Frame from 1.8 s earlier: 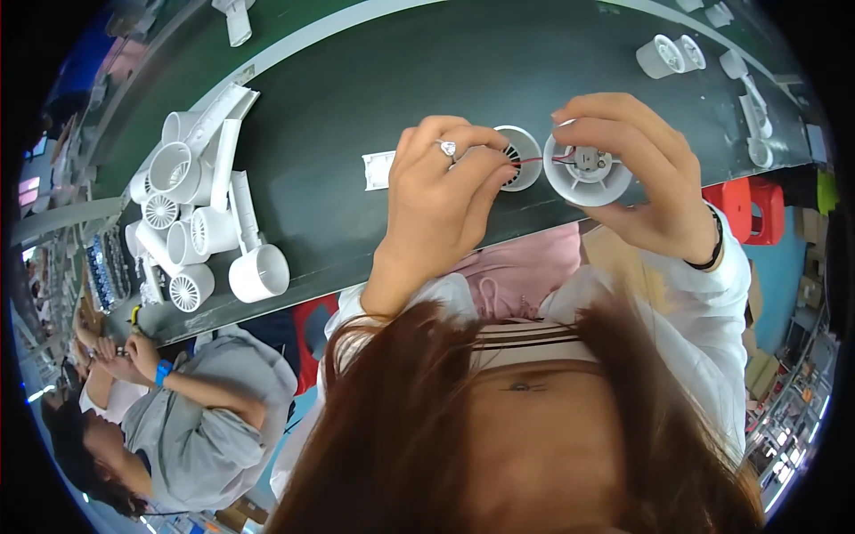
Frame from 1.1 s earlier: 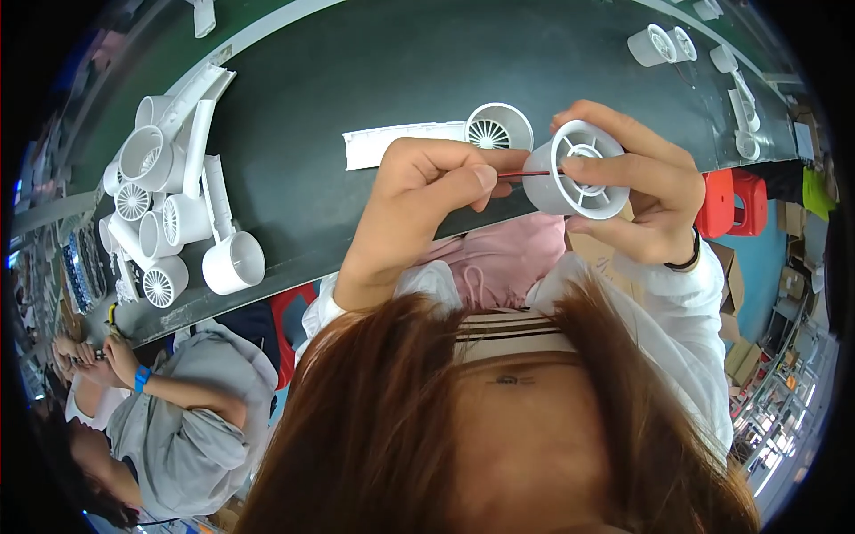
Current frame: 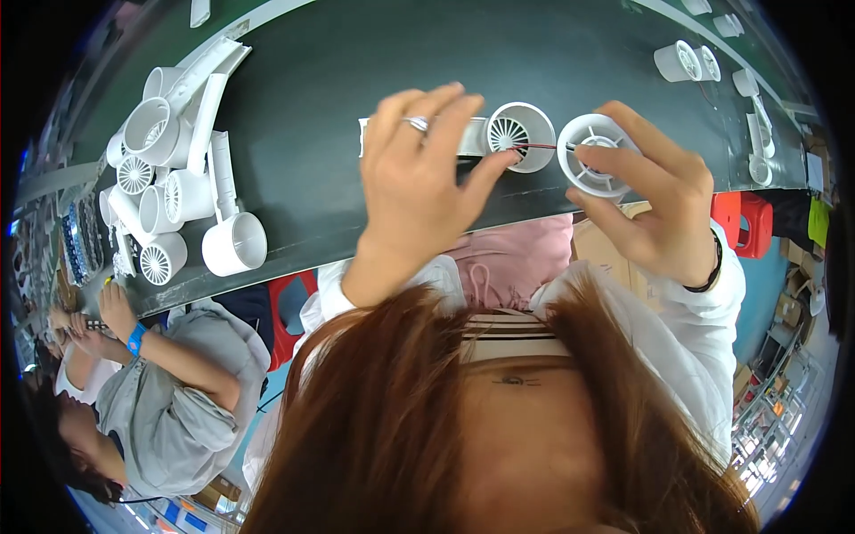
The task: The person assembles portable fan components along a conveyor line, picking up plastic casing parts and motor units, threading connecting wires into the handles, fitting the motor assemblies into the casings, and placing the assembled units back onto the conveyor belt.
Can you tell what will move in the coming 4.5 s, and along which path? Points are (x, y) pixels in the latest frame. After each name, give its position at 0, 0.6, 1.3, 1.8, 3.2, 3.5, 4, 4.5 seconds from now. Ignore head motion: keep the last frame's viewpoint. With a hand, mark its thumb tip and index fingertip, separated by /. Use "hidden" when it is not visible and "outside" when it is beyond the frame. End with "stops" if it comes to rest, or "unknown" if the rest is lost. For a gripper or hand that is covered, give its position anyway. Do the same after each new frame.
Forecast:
white fan casing with handle: (484, 138) (511, 143) (498, 144) (488, 144) (470, 148) (490, 169) outside outside
round white motor unit with wire: (597, 156) (528, 122) (530, 115) (542, 139) (525, 144) (550, 160) outside outside
left hand: (499, 149)/(476, 108) (501, 169)/(495, 141) (491, 153)/(491, 143) (475, 142)/(470, 143) (430, 171)/(425, 165) (423, 183)/(419, 180) outside (302, 132)/(266, 106)
right hand: (591, 192)/(591, 153) (550, 164)/(547, 135) (554, 169)/(554, 139) (553, 184)/(562, 159) (533, 196)/(551, 179) (525, 197)/(534, 179) (557, 111)/(562, 91) (652, 60)/(682, 38)

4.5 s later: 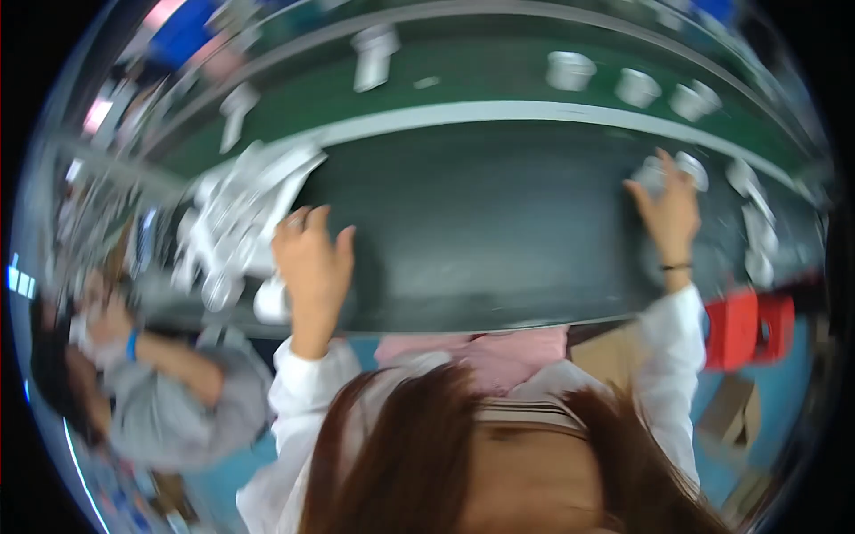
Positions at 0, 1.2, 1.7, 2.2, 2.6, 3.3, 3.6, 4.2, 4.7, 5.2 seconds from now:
white fan casing with handle: (272, 299) (481, 240) (471, 259) (461, 269) (448, 262) (430, 267) (432, 268) (418, 272) (420, 274) (429, 274)
round white motor unit with wire: (649, 178) (547, 238) (567, 256) (510, 276) (480, 260) (462, 237) (468, 260) (451, 268) (453, 266) (471, 259)
left hand: (348, 233)/(328, 207) (439, 233)/(464, 196) (442, 260)/(448, 259) (458, 276)/(456, 267) (471, 275)/(461, 263) (449, 261)/(443, 255) (446, 269)/(442, 265) (441, 276)/(435, 272) stops
right hand: (635, 185)/(663, 155) (536, 259)/(520, 215) (561, 277)/(556, 224) (528, 285)/(491, 250) (506, 279)/(469, 238) (460, 273)/(475, 253) (458, 295)/(486, 278) (448, 294)/(459, 267) (458, 293)/(442, 264) (474, 284)/(472, 257)

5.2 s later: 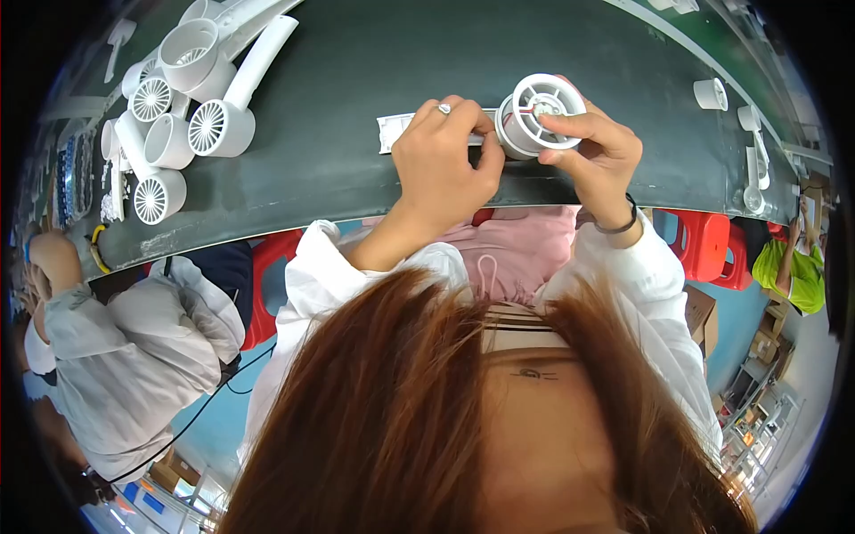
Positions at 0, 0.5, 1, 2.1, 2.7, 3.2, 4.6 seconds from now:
white fan casing with handle: (489, 128) (482, 128) (488, 132) (479, 143) (494, 158) (485, 111) (480, 122)
round white motor unit with wire: (545, 113) (535, 124) (538, 128) (534, 138) (545, 169) (520, 93) (523, 109)
left hand: (483, 135)/(480, 133) (472, 130)/(470, 129) (452, 131)/(446, 133) (464, 166)/(452, 170) (460, 176)/(453, 176) (453, 111)/(442, 111) (463, 151)/(458, 134)
right hand: (535, 148)/(540, 113) (545, 157)/(535, 128) (542, 167)/(529, 130) (528, 182)/(540, 83) (532, 199)/(546, 115) (537, 129)/(502, 60) (484, 168)/(481, 78)

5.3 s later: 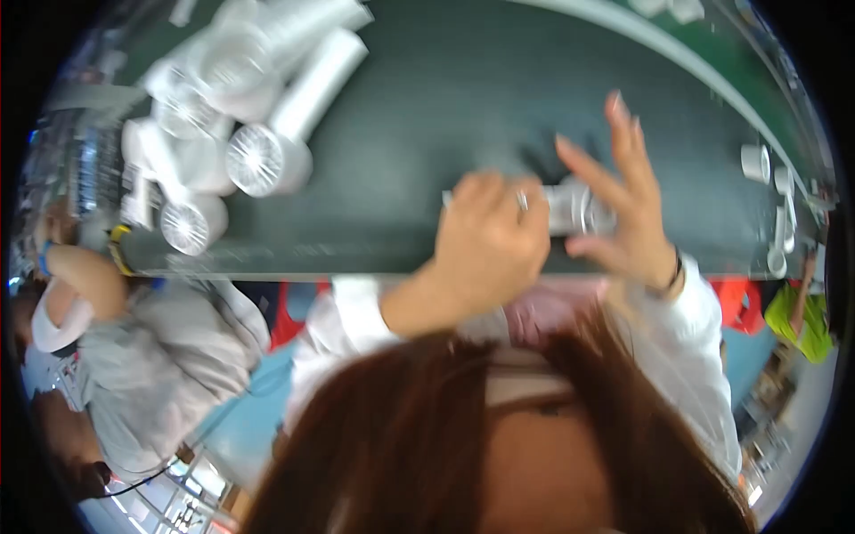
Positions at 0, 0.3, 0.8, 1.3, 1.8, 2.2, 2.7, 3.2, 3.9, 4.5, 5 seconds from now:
white fan casing with handle: (558, 208) (554, 230) outside outside stops
round white motor unit with wire: (596, 208) (640, 243) outside outside stops
white fan casing with handle: (285, 136) (285, 136) (285, 136) (285, 136) (285, 136) (285, 136) (285, 136) (285, 136) (285, 136) (285, 136) (388, 111)
round white motor unit with wire: hidden outside outside outside outside outside outside (676, 37) (694, 230) (657, 226) (661, 218)
round white motor unit with wire: hidden outside outside outside (659, 101) (714, 140) stops
round white motor unit with wire: hidden outside outside outside (726, 135) (739, 148) stops
round white motor unit with wire: hidden outside outside outside outside outside outside (721, 92) (732, 113) stops
left hand: (531, 224)/(531, 205) (499, 223)/(491, 218) outside outside (624, 110)/(663, 95) (627, 38)/outside outside (661, 52)/(657, 12) (652, 225)/(677, 150) (405, 135)/(381, 79) (389, 97)/(386, 72)
right hand: (559, 242)/(563, 142) (556, 212)/(546, 149) (646, 24)/outside outside (693, 111)/(711, 105) (739, 93)/(749, 100) outside (709, 91)/(696, 69) (730, 200)/(744, 166) (634, 231)/(617, 188) (618, 224)/(643, 175)

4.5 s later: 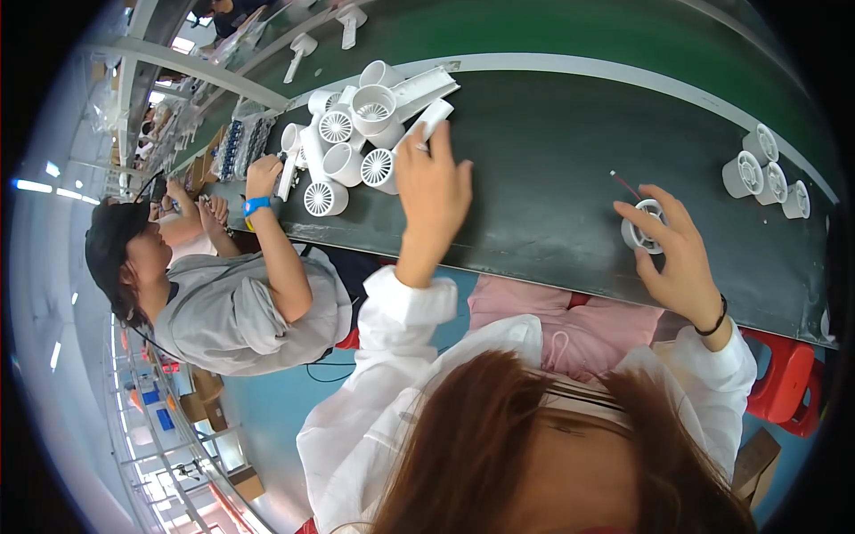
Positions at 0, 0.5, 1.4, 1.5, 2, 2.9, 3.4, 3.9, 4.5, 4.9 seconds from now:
white fan casing with handle: (394, 156) (457, 144) (530, 169) (530, 169) (530, 169) (530, 169) (530, 169) (548, 182) (559, 193) (556, 196)
round white motor unit with wire: (647, 226) (657, 223) (659, 225) (647, 224) (627, 240) (634, 244) (611, 220) (591, 165) (593, 174) (592, 178)
left hand: (474, 165)/(455, 123) (463, 137)/(461, 120) (440, 196)/(426, 180) (461, 207)/(452, 185) (562, 228)/(558, 261) (577, 233)/(580, 259) (566, 224)/(556, 214) (537, 206)/(535, 168) (568, 211)/(563, 192) (561, 205)/(557, 201)
right hand: (651, 253)/(627, 208) (641, 250)/(650, 196) (632, 257)/(648, 180) (624, 256)/(634, 179) (608, 271)/(621, 222) (619, 277)/(628, 249) (608, 251)/(609, 217) (590, 196)/(583, 163) (593, 212)/(582, 172) (603, 214)/(589, 177)

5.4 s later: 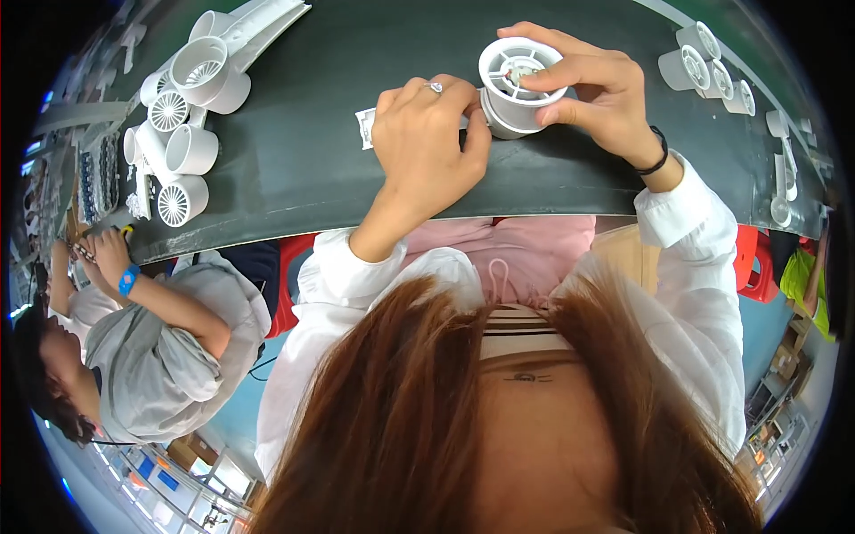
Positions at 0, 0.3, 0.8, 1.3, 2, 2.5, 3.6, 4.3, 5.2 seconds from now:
white fan casing with handle: (484, 115) (478, 111) (464, 118) (465, 103) outside stops
round white motor unit with wire: (521, 76) (524, 82) (519, 107) (516, 103) outside stops
round white motor unit with wire: (683, 68) (683, 68) (683, 68) (683, 68) (683, 68) (676, 66) (618, 94) (620, 133) (628, 185)
white fan casing with handle: (212, 61) (212, 61) (212, 61) (212, 61) (229, 51) (259, 38) (473, 81) (524, 106) (524, 106)
left hand: (472, 113)/(470, 110) (467, 111)/(466, 108) (437, 109)/(433, 109) (427, 115)/(421, 116) outside (336, 34)/outside (384, 61)/(385, 58) (525, 159)/(546, 141) (576, 188)/(568, 200)
right hand: (536, 129)/(524, 86) (537, 136)/(530, 100) (538, 150)/(529, 119) (543, 128)/(535, 106) (700, 112)/(700, 105) (689, 81)/(694, 62) (637, 122)/(624, 65) (636, 160)/(620, 113) (622, 206)/(643, 149)

